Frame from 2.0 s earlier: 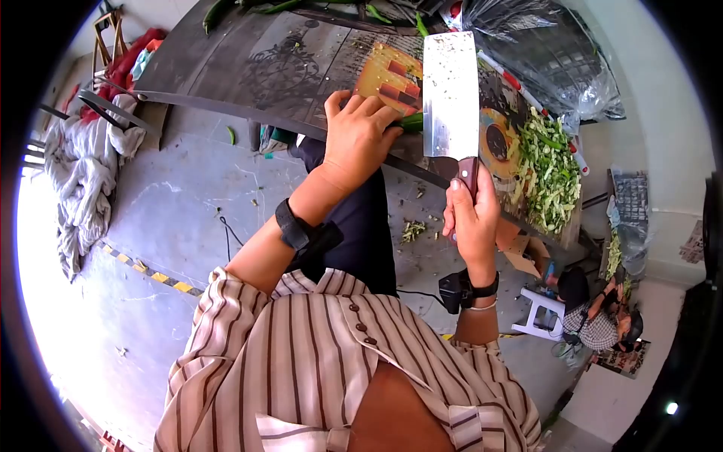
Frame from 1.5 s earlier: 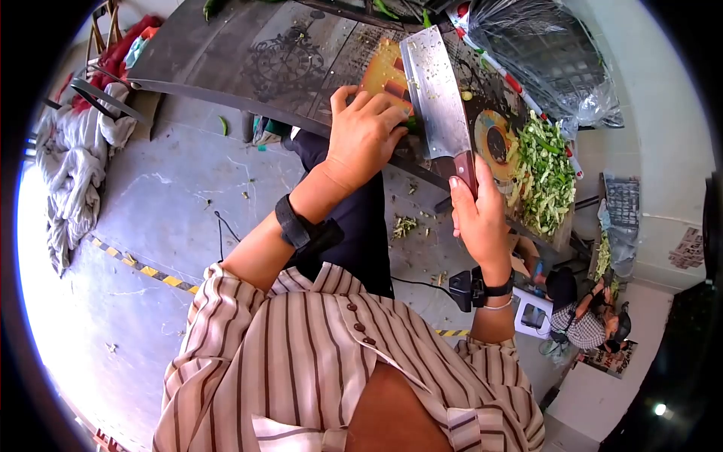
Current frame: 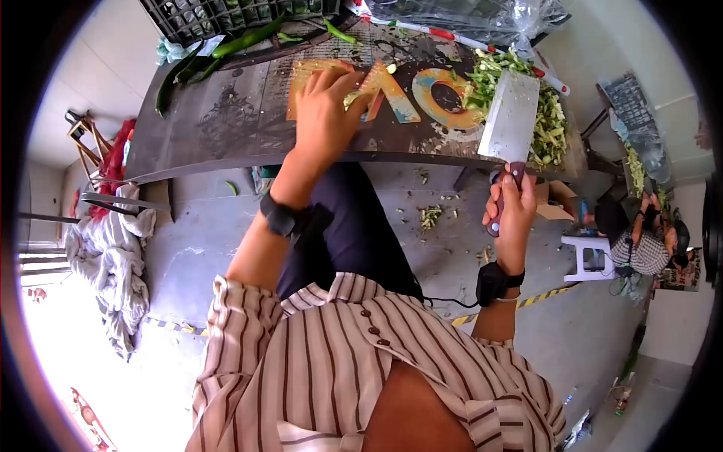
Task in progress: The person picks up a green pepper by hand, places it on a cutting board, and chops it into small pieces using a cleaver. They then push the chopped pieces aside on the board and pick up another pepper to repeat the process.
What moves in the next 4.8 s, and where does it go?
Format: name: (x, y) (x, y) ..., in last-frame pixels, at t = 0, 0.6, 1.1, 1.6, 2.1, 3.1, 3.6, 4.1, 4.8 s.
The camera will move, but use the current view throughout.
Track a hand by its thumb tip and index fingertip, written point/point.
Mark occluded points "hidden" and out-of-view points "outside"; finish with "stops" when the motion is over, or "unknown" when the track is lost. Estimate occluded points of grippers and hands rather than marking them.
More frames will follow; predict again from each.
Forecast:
steel cleaver with wooden handle: (509, 127) (454, 117) (452, 116) (451, 118) (451, 119) (480, 115) (454, 108) (431, 90) (454, 114)
left hand: (364, 97)/(362, 73) (337, 110)/(329, 89) (338, 110)/(329, 94) (337, 109)/(330, 97) (334, 108)/(330, 99) (335, 110)/(331, 102) (335, 109)/(331, 102) (335, 109)/(331, 104) (358, 115)/(358, 97)
right hand: (507, 175)/(502, 173) (463, 164)/(454, 158) (460, 166)/(452, 161) (462, 164)/(455, 160) (462, 160)/(454, 161) (493, 152)/(492, 154) (476, 152)/(473, 150) (451, 122)/(449, 121) (471, 162)/(464, 153)

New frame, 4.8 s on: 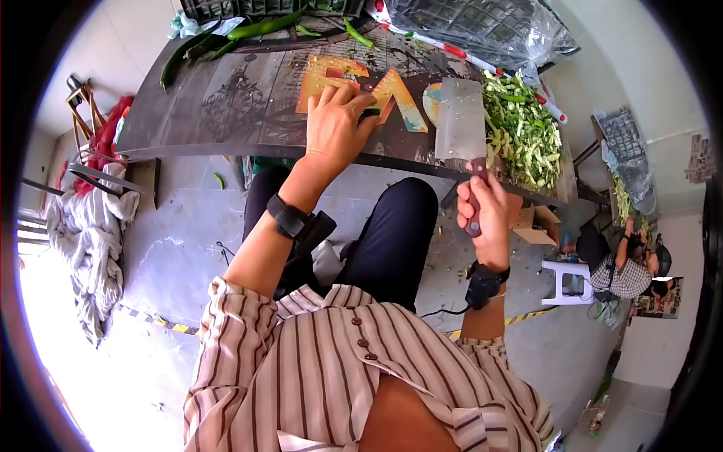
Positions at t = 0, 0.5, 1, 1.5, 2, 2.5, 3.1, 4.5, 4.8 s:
steel cleaver with wooden handle: (463, 129) (443, 131) (444, 99) (401, 86) (384, 75) (386, 80) (383, 85) (377, 87) (374, 91)
green pepper: (368, 112) (358, 118) (352, 111) (355, 112) (355, 113) (355, 115) (354, 116) stops
left hand: (370, 117)/(371, 100) (365, 124)/(360, 108) (344, 121)/(349, 90) (349, 122)/(346, 101) stops
right hand: (475, 177)/(468, 168) (456, 182)/(449, 172) (453, 157)/(451, 149) (412, 141)/(410, 144) (392, 129)/(393, 136) (392, 131)/(391, 137) (390, 130)/(389, 137) stops

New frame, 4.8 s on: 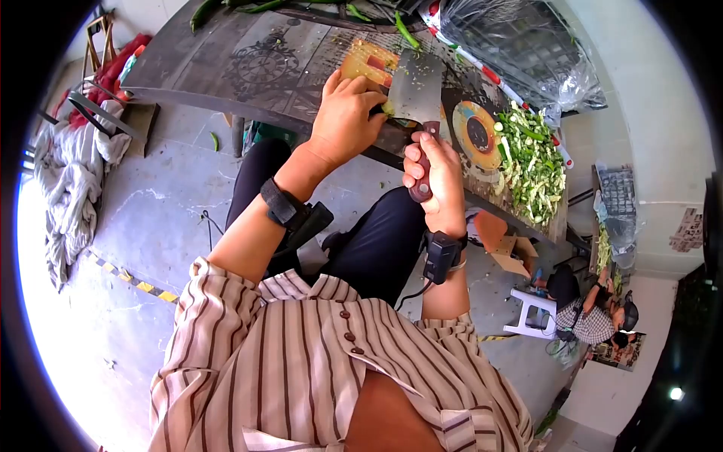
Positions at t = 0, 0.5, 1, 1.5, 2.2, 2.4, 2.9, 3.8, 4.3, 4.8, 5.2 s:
steel cleaver with wooden handle: (418, 94) (417, 97) (418, 96) (422, 92) (423, 93) (423, 97) (426, 97) (437, 93) (427, 98) (423, 103) (497, 105)
left hand: (380, 116)/(385, 101) (378, 115)/(383, 97) (378, 111)/(384, 93) (380, 103)/(381, 96) (374, 96)/(376, 87) (374, 62)/(369, 49) (371, 103)/(390, 81) (386, 125)/(392, 102) (387, 125)/(391, 103) (387, 124)/(389, 103) (386, 122)/(392, 91)
right hand: (425, 134)/(418, 138) (424, 134)/(417, 138) (425, 134)/(416, 139) (418, 131)/(413, 140) (419, 128)/(413, 138) (417, 128)/(410, 137) (419, 127)/(413, 134) (428, 145)/(432, 152) (430, 150)/(427, 148) (431, 142)/(421, 146) (494, 135)/(483, 135)

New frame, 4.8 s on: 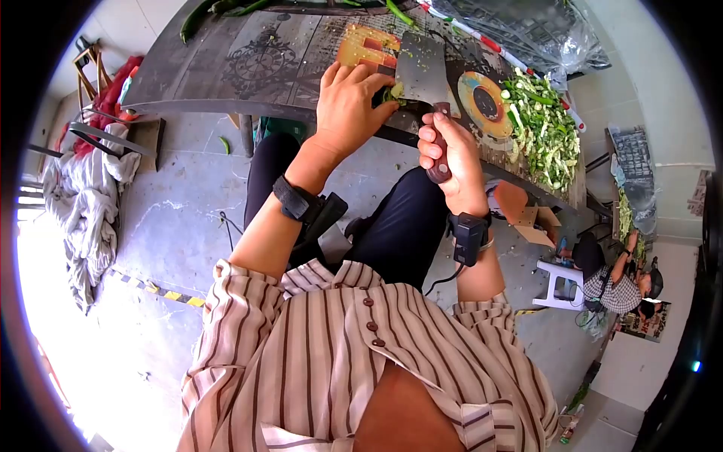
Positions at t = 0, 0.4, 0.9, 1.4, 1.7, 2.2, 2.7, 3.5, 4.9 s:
steel cleaver with wooden handle: (424, 77) (498, 71) (451, 77) (436, 101) (512, 116) (466, 128) (466, 130) hidden (565, 90)
green pepper: (392, 94) (394, 96) (384, 94) (361, 85) (361, 83) (357, 86) (363, 92) (382, 99) (393, 97)
left hand: (392, 103)/(390, 82) (390, 101)/(391, 69) (377, 95)/(386, 64) (349, 87)/(357, 58) (367, 96)/(357, 60) (359, 94)/(358, 74) (357, 98)/(361, 81) (374, 99)/(389, 86) (387, 94)/(392, 85)
right hand: (438, 115)/(428, 121) (500, 101)/(489, 102) (460, 125)/(457, 131) (462, 145)/(451, 147) (516, 159)/(508, 158) (479, 178)/(466, 174) (477, 179)/(463, 177) unknown

